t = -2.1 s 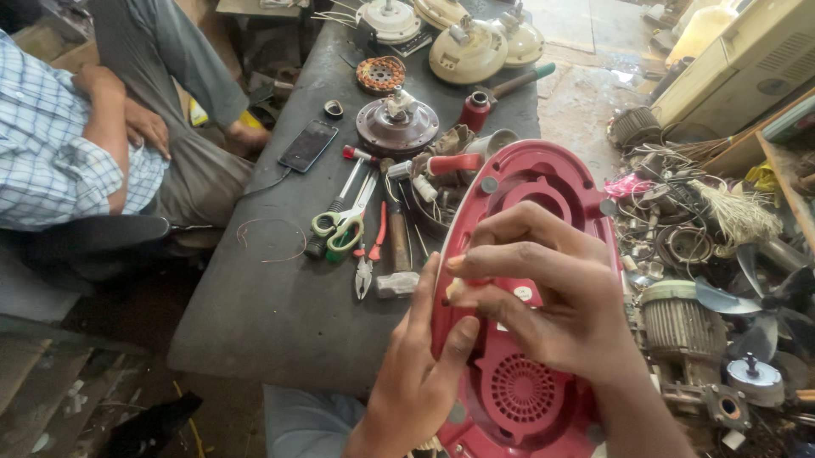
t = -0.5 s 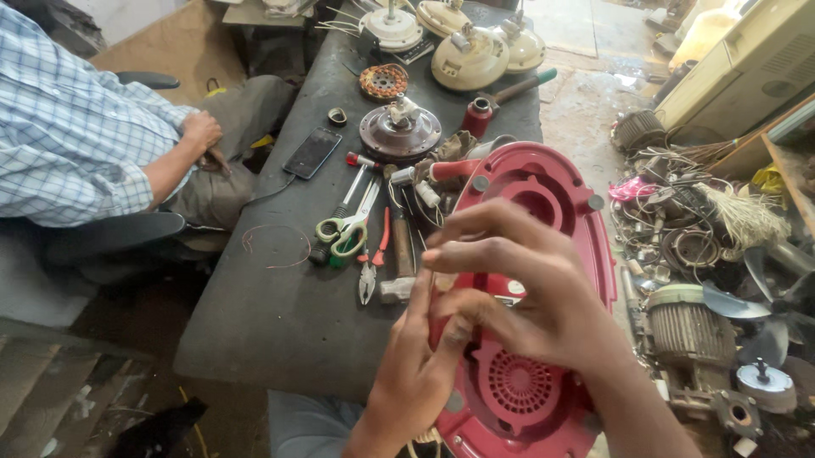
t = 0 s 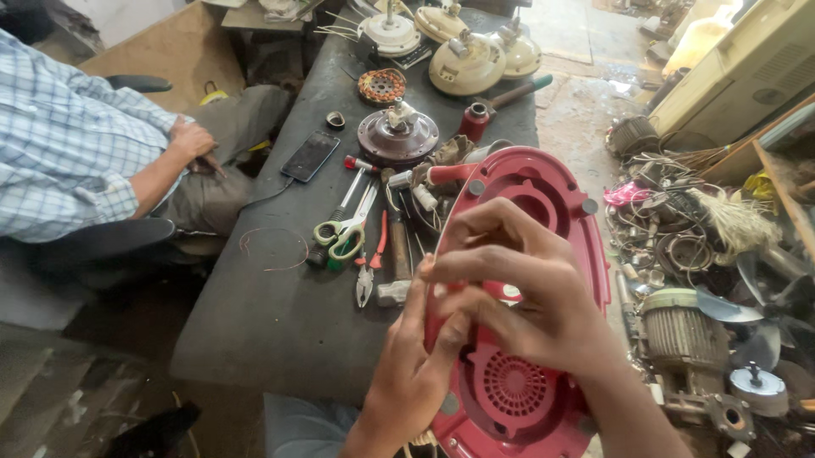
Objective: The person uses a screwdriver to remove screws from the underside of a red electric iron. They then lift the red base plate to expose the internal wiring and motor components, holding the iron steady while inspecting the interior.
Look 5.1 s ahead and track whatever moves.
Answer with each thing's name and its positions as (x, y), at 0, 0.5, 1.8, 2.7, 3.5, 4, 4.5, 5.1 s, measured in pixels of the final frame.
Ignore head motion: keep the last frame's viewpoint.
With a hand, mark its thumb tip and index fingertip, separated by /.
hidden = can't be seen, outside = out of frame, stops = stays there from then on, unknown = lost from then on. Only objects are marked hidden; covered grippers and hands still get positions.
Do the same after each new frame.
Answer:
red oval appliance body: (520, 309) (504, 233) (508, 302) (509, 303) (515, 307) stops
clear screwdriver with red cap: (441, 288) hidden (440, 253) (441, 249) (454, 233) (463, 243) (457, 247) (454, 254)
left hand: (463, 313)/(433, 253) (475, 226)/(454, 198) (446, 271)/(453, 239) (453, 270)/(434, 243) (456, 264)/(452, 230) (448, 269)/(459, 235) (448, 270)/(456, 236) (465, 281)/(447, 231)
right hand: (449, 299)/(431, 266) (435, 252)/(426, 231) (454, 261)/(424, 225) (444, 265)/(425, 220) (454, 244)/(446, 193) (452, 258)/(456, 210) (452, 262)/(449, 215) (463, 249)/(435, 207)

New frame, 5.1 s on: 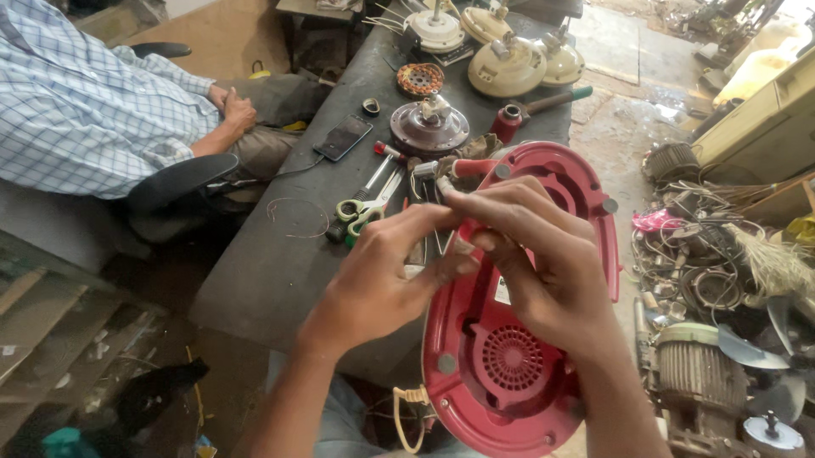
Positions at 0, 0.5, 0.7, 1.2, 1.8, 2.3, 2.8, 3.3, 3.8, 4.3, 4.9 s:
red oval appliance body: (521, 298) (519, 297) (518, 292) (506, 280) (519, 288) (528, 348) (533, 338) (531, 332) (532, 329) stops
clear screwdriver with red cap: (466, 237) (457, 229) (450, 241) (572, 156) (708, 347) (656, 426) outside (608, 449) (605, 450) (590, 440) hidden
left hand: (473, 266)/(463, 217) (466, 261)/(455, 225) (474, 250)/(446, 228) (540, 438)/(544, 390) (406, 339)/(442, 335) outside/(527, 408) outside/(528, 405) (546, 444)/(541, 383) (536, 446)/(526, 384) (540, 441)/(531, 387) (545, 431)/(541, 372)
right hand: (475, 233)/(453, 188) (479, 234)/(454, 194) (445, 253)/(438, 221) (633, 136)/(634, 130) (783, 348)/(784, 321) (662, 425)/(731, 390) outside outside/(648, 412) outside/(645, 418) (587, 435)/(609, 397) (637, 440)/(607, 447)

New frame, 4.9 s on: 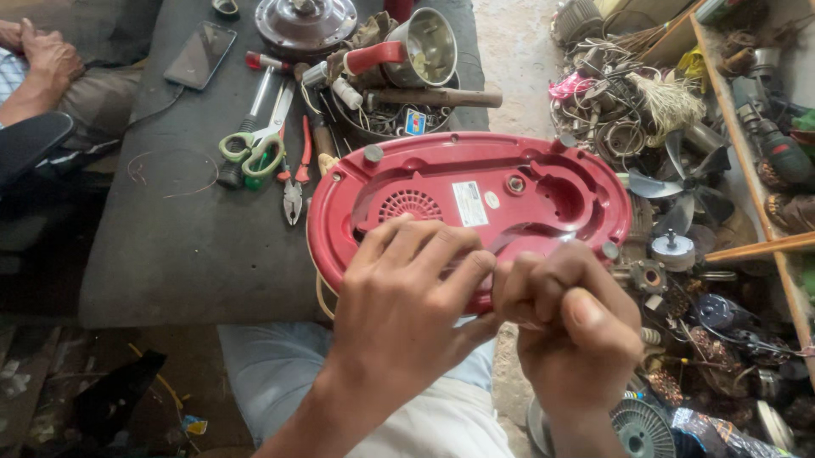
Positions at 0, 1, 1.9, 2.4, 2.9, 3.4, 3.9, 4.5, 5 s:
clear screwdriver with red cap: hidden (520, 284) (503, 300) (496, 304) (513, 286) (511, 289) (533, 291) (519, 279) (525, 265)
left hand: (499, 316)/(484, 266) (488, 302)/(456, 257) (478, 319)/(449, 268) (478, 323)/(447, 268) (470, 326)/(455, 265) (465, 300)/(458, 199) (523, 313)/(520, 189) (544, 330)/(532, 167) (495, 307)/(498, 170)
right hand: (578, 300)/(554, 313) (563, 292)/(557, 263) (543, 342)/(521, 297) (526, 319)/(511, 294) (538, 314)/(531, 264) (557, 300)/(531, 258) (553, 352)/(516, 268) (538, 314)/(522, 248) (561, 285)/(542, 227)

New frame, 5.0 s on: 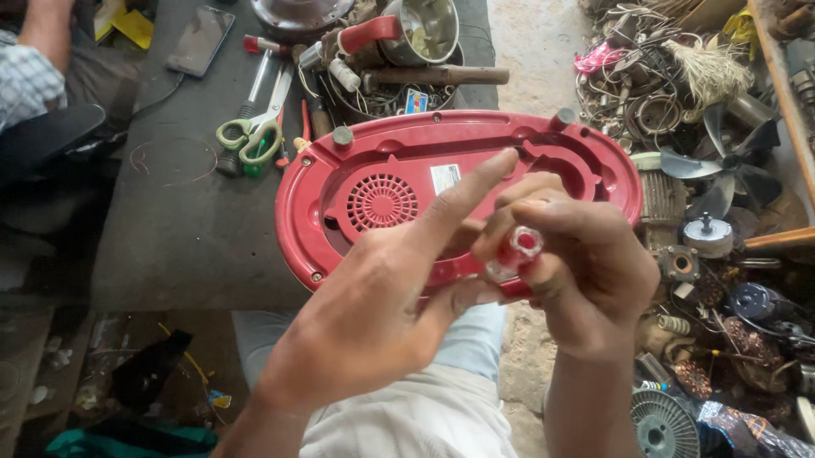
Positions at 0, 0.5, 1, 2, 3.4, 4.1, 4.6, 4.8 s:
red oval appliance body: (456, 207) (456, 208) (455, 208) (450, 210) (301, 221) (288, 218) (285, 237) (290, 237)
clear screwdriver with red cap: (513, 252) (502, 263) (598, 227) hidden (598, 276) (559, 289) (550, 305) (550, 318)
left hand: (485, 295)/(488, 152) (516, 292)/(507, 141) (426, 255)/(402, 223) (347, 238)/(329, 237) (477, 309)/(485, 186) (442, 321)/(486, 200) (449, 335)/(485, 217) (447, 336)/(485, 214)
right hand: (548, 273)/(534, 212) (538, 284)/(516, 229) (719, 198)/(681, 151) (602, 169)/(627, 167) (563, 283)/(665, 250) (512, 293)/(629, 248) (516, 311)/(599, 247) (518, 314)/(548, 272)

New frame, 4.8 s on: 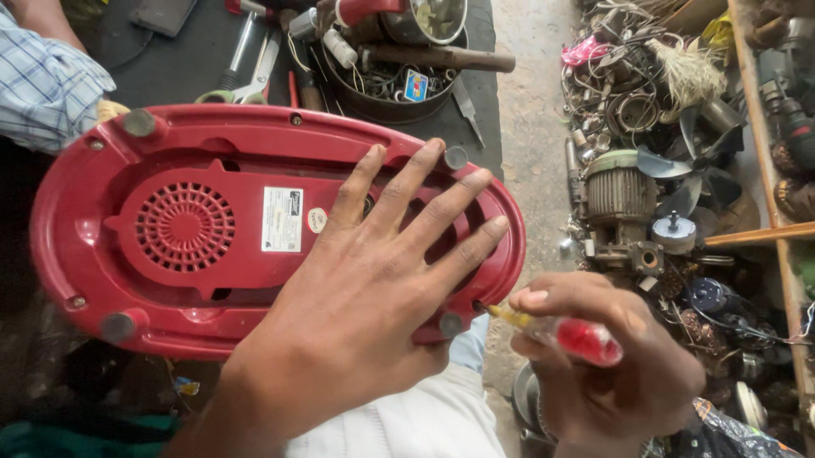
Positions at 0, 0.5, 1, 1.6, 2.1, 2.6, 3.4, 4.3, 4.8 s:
clear screwdriver with red cap: (556, 331) (545, 320) (541, 323) (540, 329) (539, 334) (543, 288) (506, 292) (512, 297) (505, 297)
left hand: (443, 340)/(493, 217) (454, 333)/(501, 210) (452, 339)/(499, 214) (445, 350)/(497, 226) (439, 345)/(492, 226) (431, 329)/(474, 225) (429, 327)/(477, 221) (425, 334)/(475, 229) (420, 337)/(475, 229)
right hand: (518, 320)/(566, 288) (520, 322)/(586, 289) (556, 336)/(584, 300) (626, 347)/(572, 363) (586, 317)/(617, 289) (573, 290)/(564, 258) (535, 328)/(546, 285) (544, 328)/(551, 281) (543, 328)/(538, 285)

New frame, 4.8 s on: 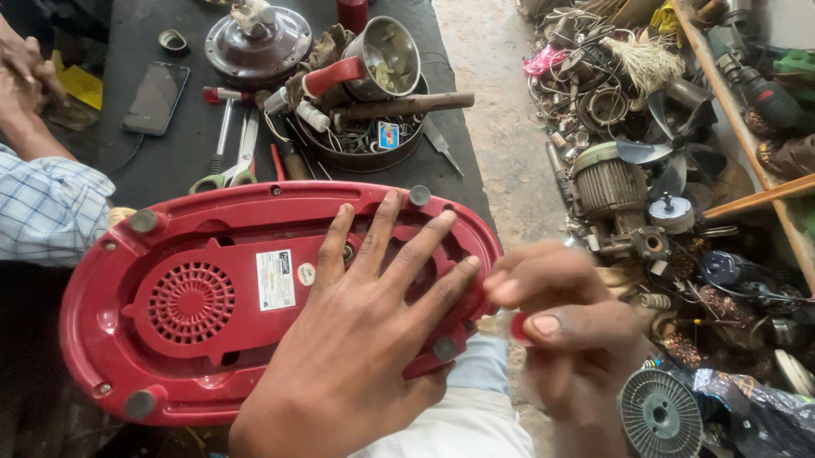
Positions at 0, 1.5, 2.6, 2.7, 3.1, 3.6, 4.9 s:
clear screwdriver with red cap: (509, 326) (506, 315) (507, 327) (502, 319) (498, 311) (498, 312) (507, 323)
left hand: (440, 376)/(470, 261) (440, 370)/(470, 258) (443, 364)/(470, 255) (441, 358)/(467, 253) (431, 368)/(465, 253) (426, 362)/(460, 255) (439, 371)/(468, 264)
right hand: (552, 350)/(539, 308) (534, 337)/(527, 287) (502, 346)/(533, 307) (513, 337)/(527, 294) (519, 353)/(527, 287) (532, 327)/(520, 296) (535, 354)/(532, 308)

